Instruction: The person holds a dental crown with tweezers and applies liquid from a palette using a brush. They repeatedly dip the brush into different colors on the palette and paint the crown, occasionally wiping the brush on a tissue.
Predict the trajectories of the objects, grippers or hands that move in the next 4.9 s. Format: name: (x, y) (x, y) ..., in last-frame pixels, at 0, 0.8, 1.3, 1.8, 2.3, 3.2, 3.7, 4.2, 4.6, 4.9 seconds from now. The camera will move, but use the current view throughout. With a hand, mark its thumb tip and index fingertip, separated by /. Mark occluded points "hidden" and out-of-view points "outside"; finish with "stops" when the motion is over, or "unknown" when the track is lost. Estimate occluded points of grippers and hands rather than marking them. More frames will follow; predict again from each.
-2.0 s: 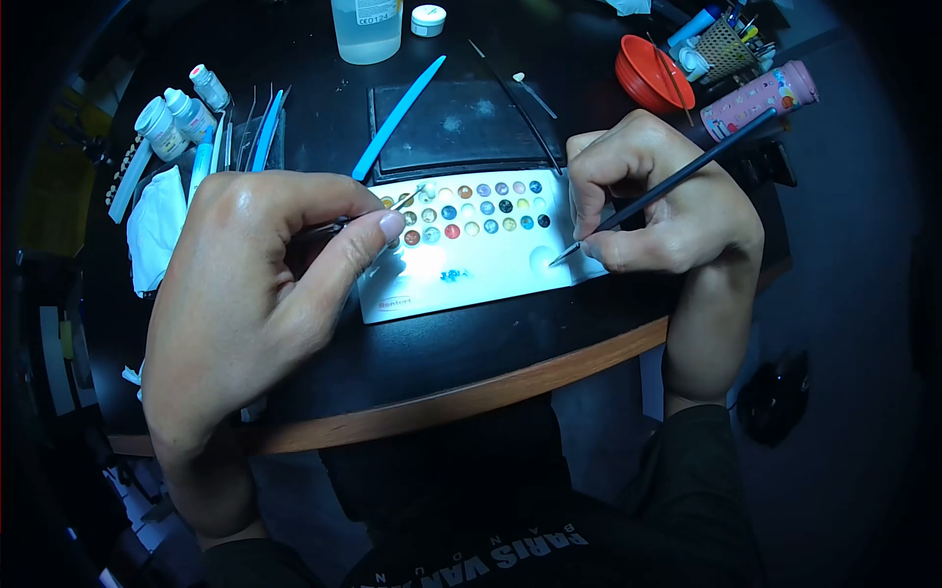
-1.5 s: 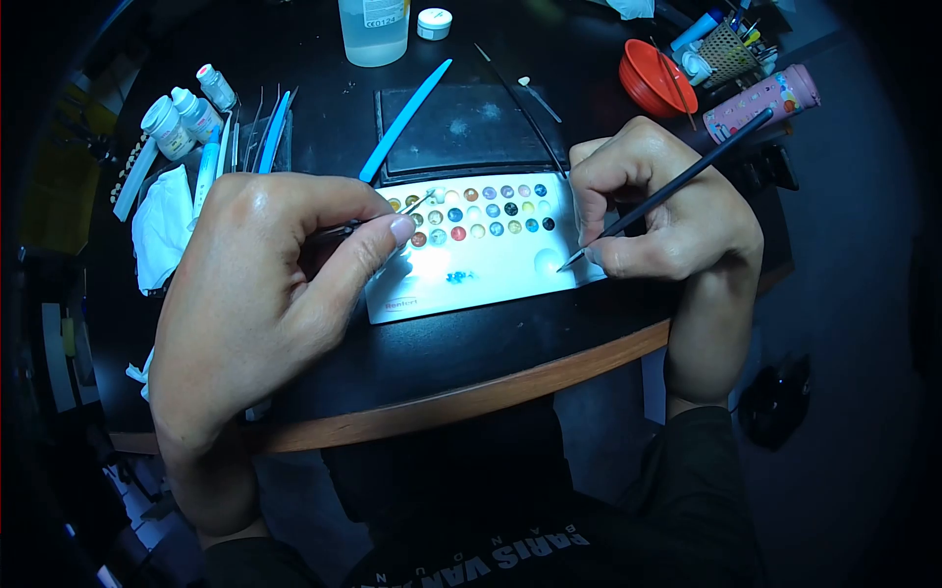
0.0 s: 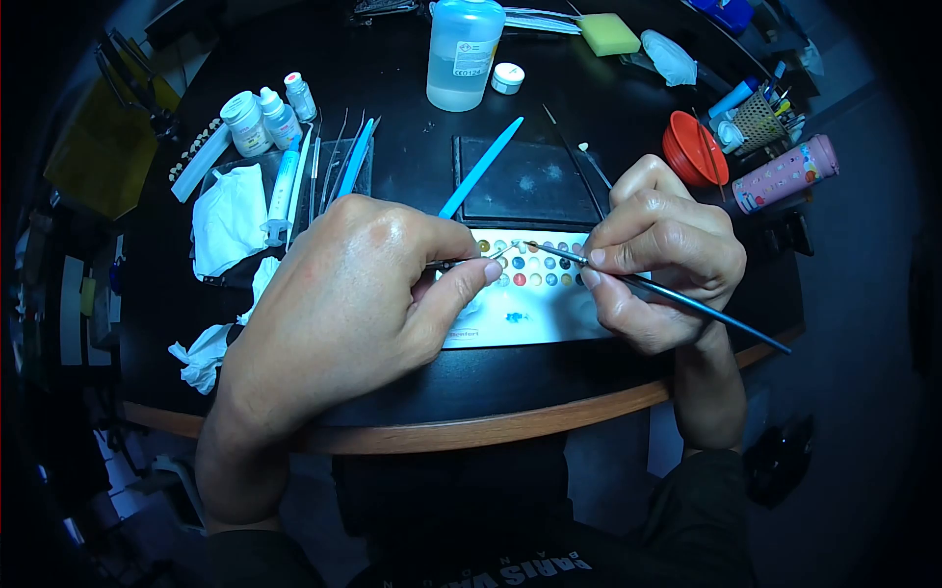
dark-handled paint brush: (659, 290) (659, 292) (655, 294) (654, 299) (650, 302) (716, 303) (702, 265) (696, 266) (698, 266) (737, 273)
metal tweezers: (446, 265) (445, 263) (443, 261) (444, 259) (443, 259) (486, 251) (484, 225) (491, 233) (493, 238) (491, 218)
small white dental crown: (515, 244) (516, 244) (517, 244) (516, 245) (516, 244) (533, 248) (520, 218) (526, 229) (528, 231) (528, 200)
left hand: (469, 273)/(453, 267) (473, 270)/(456, 267) (477, 260)/(456, 265) (473, 259)/(455, 264) (471, 257)/(457, 263) (488, 225)/(452, 305) (486, 209)/(468, 273) (489, 223)/(473, 277) (491, 229)/(482, 273) (498, 205)/(508, 249)
right hand: (600, 273)/(603, 269) (601, 276)/(607, 272) (597, 277)/(603, 273) (597, 283)/(607, 280) (592, 285)/(601, 284) (655, 284)/(672, 279) (647, 312)/(649, 296) (643, 314)/(646, 301) (643, 304)/(646, 291) (666, 259)/(682, 250)

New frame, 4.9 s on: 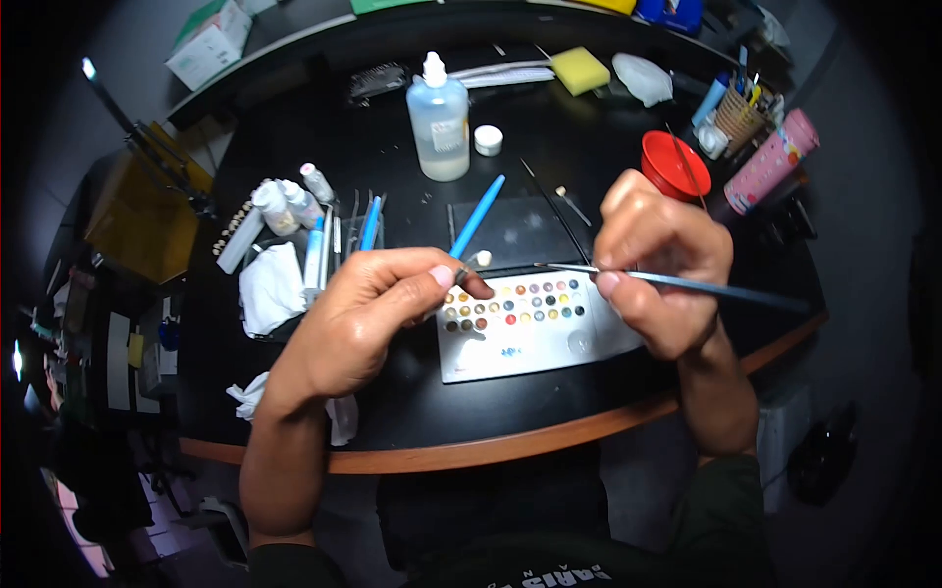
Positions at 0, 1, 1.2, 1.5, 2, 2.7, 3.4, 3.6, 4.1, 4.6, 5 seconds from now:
dark-handled paint brush: (674, 281) (620, 347) (620, 346) (628, 346) (621, 353) (627, 354) (588, 327) (589, 331) (608, 338) (605, 355) (608, 358)
metal tweezers: (456, 275) (458, 280) (459, 280) (461, 280) (463, 291) (463, 287) (468, 270) (466, 269) (462, 274) (445, 292) (451, 292)
small white dental crown: (483, 257) (491, 270) (491, 270) (487, 264) (487, 276) (484, 268) (480, 243) (480, 241) (483, 248) (476, 269) (473, 275)
left hand: (452, 267)/(480, 296) (454, 274)/(476, 321) (454, 274)/(476, 321) (449, 277)/(473, 317) (455, 286)/(482, 320) (457, 286)/(476, 313) (463, 267)/(481, 311) (462, 267)/(479, 311) (456, 264)/(467, 324) (435, 276)/(424, 346) (437, 292)/(427, 338)
right hand: (605, 283)/(614, 272) (555, 305)/(563, 304) (556, 302)/(565, 304) (563, 311)/(578, 306) (556, 318)/(565, 318) (556, 323)/(569, 317) (533, 289)/(542, 280) (535, 289)/(540, 284) (551, 301)/(561, 294) (534, 322)/(550, 312) (546, 326)/(559, 319)

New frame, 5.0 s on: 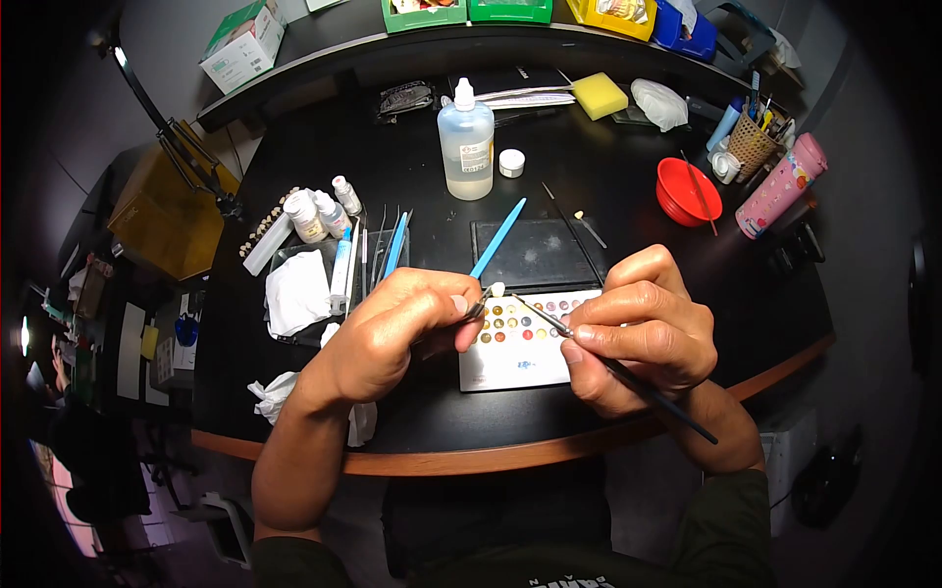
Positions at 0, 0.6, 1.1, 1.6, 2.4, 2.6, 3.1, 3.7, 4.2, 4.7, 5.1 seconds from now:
dark-handled paint brush: (617, 369) (613, 381) (643, 360) (635, 328) (638, 324) (634, 325) (639, 328) (594, 260) (527, 246) (516, 256) (510, 250)
metal tweezers: (477, 304) (478, 322) (469, 289) (475, 299) (479, 305) (477, 306) (478, 304) (439, 279) (424, 261) stops
small white dental crown: (497, 290) (497, 313) (505, 299) (512, 321) (518, 324) (517, 323) (515, 323) (485, 282) (468, 264) stops
left hand: (465, 303)/(452, 346) (462, 322)/(469, 347) (457, 299)/(451, 294) (460, 313)/(456, 301) (464, 318)/(457, 310) (462, 316)/(456, 308) (462, 316)/(456, 307) (439, 281)/(427, 279) (424, 270)/(418, 259) stops
right hand: (561, 338)/(574, 331) (558, 351)/(568, 345) (589, 336)/(597, 328) (579, 329)/(586, 322) (581, 326)/(592, 316) (575, 326)/(587, 320) (583, 331)/(594, 323) (579, 231)/(568, 223) (549, 223)/(532, 210) (544, 234)/(529, 217) (541, 235)/(526, 218)

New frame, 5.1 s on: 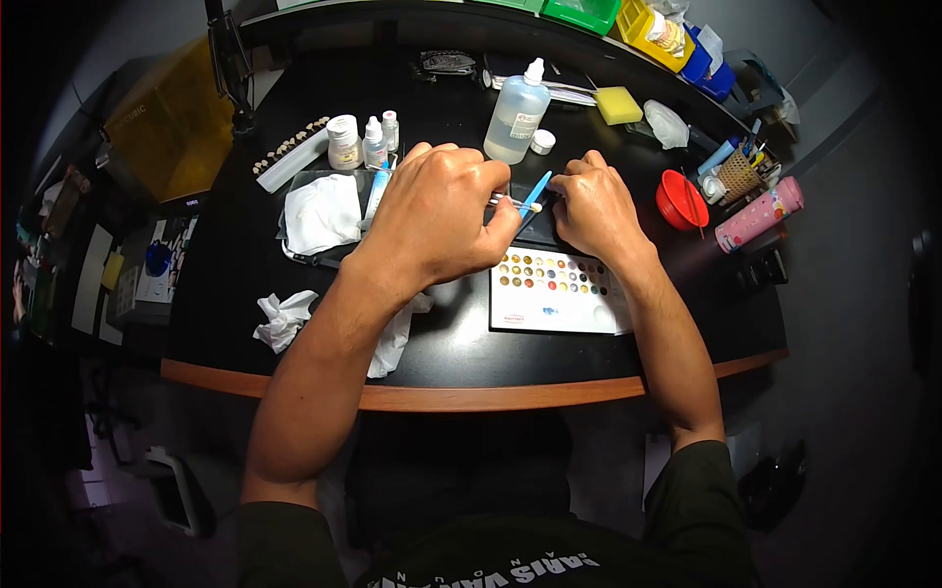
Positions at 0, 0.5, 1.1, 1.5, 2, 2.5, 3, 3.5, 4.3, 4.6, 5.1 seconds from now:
metal tweezers: (497, 197) (495, 198) (496, 203) (492, 206) (506, 220) (511, 238) (512, 218) (507, 179) (488, 184) (489, 176) (493, 184)
small white dental crown: (536, 207) (535, 207) (531, 213) (530, 216) (525, 232) (520, 255) (533, 232) (540, 193) (521, 193) (523, 186) (527, 197)
left hand: (501, 202)/(488, 196) (498, 201)/(485, 195) (498, 206)/(483, 202) (500, 210)/(482, 205) (507, 223)/(494, 223) (513, 244)/(506, 239) (515, 224)/(506, 224) (514, 186)/(497, 183) (489, 189)/(478, 184) (488, 184)/(477, 179) (495, 192)/(485, 186)
right hand: (566, 206)/(555, 189) (572, 205)/(559, 183) (658, 311)/(658, 269) (531, 498)/(521, 482) (465, 408)/(462, 384) (515, 345)/(523, 330) (480, 420)/(480, 400) (675, 239)/(676, 244) unknown

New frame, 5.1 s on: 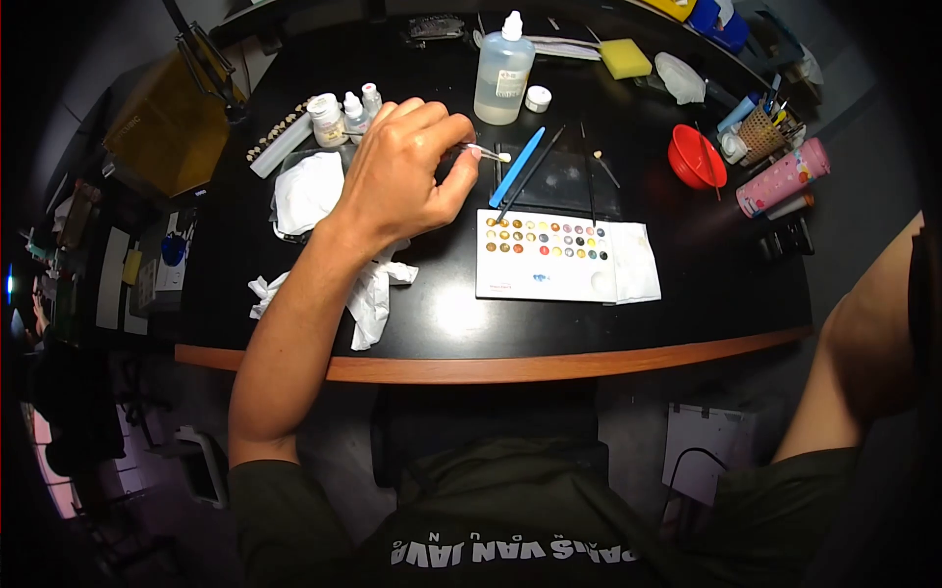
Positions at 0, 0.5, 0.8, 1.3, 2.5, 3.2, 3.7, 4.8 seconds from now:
metal tweezers: (467, 147) (469, 149) (475, 162) (470, 173) (494, 220) (491, 211) (491, 206) (488, 203)
small white dental crown: (505, 157) (503, 154) (512, 164) (506, 180) (512, 236) (508, 229) (511, 223) (507, 218)
tooth shade tab on a stick: (606, 169) (606, 169) (606, 169) (605, 167) (553, 218) (631, 148) (627, 180) hidden
left hand: (468, 155)/(458, 150) (468, 157)/(458, 152) (475, 165)/(464, 163) (466, 177)/(459, 175) (475, 224)/(479, 213) (471, 217)/(472, 206) (471, 209)/(470, 199) (470, 206)/(467, 197)

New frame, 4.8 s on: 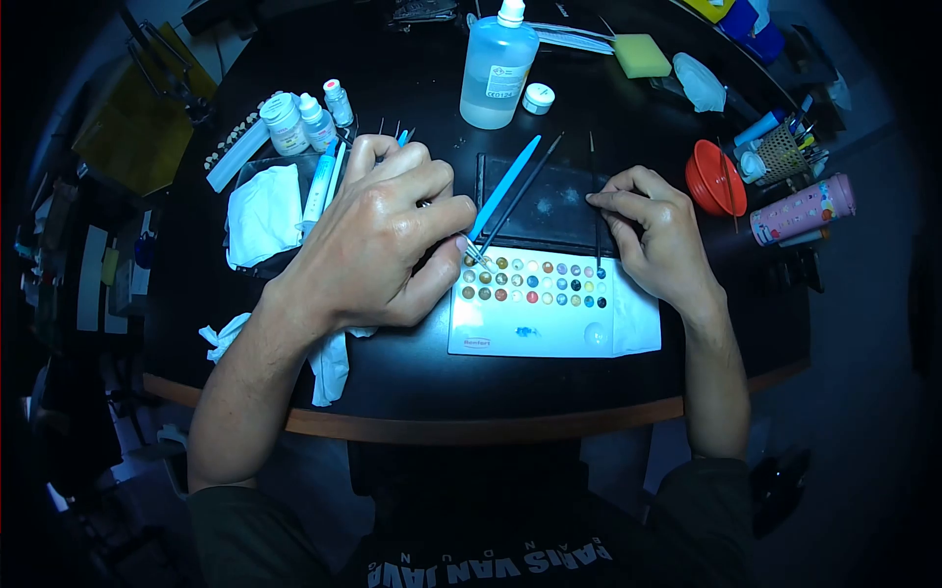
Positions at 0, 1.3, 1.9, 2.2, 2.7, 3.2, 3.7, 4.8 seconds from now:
dark-handled paint brush: (520, 196) (511, 205) (517, 220) (549, 193) (617, 227) (579, 234) (580, 238) (570, 240)
metal tweezers: (465, 244) (465, 183) (465, 183) (462, 179) (471, 193) stops
small white dental crown: (489, 265) (497, 158) (494, 159) (490, 155) (496, 165) stops
left hand: (443, 248)/(440, 235) (457, 170)/(465, 232) (457, 171)/(464, 230) (455, 174)/(462, 230) (475, 198)/(476, 242) (466, 196)/(468, 240) stops
right hand: (616, 218)/(594, 198) (544, 206)/(530, 193) (555, 212)/(541, 202) (583, 185)/(575, 176) (647, 244)/(677, 226) (617, 264)/(609, 235) (607, 262)/(596, 225) (603, 259)/(582, 232)

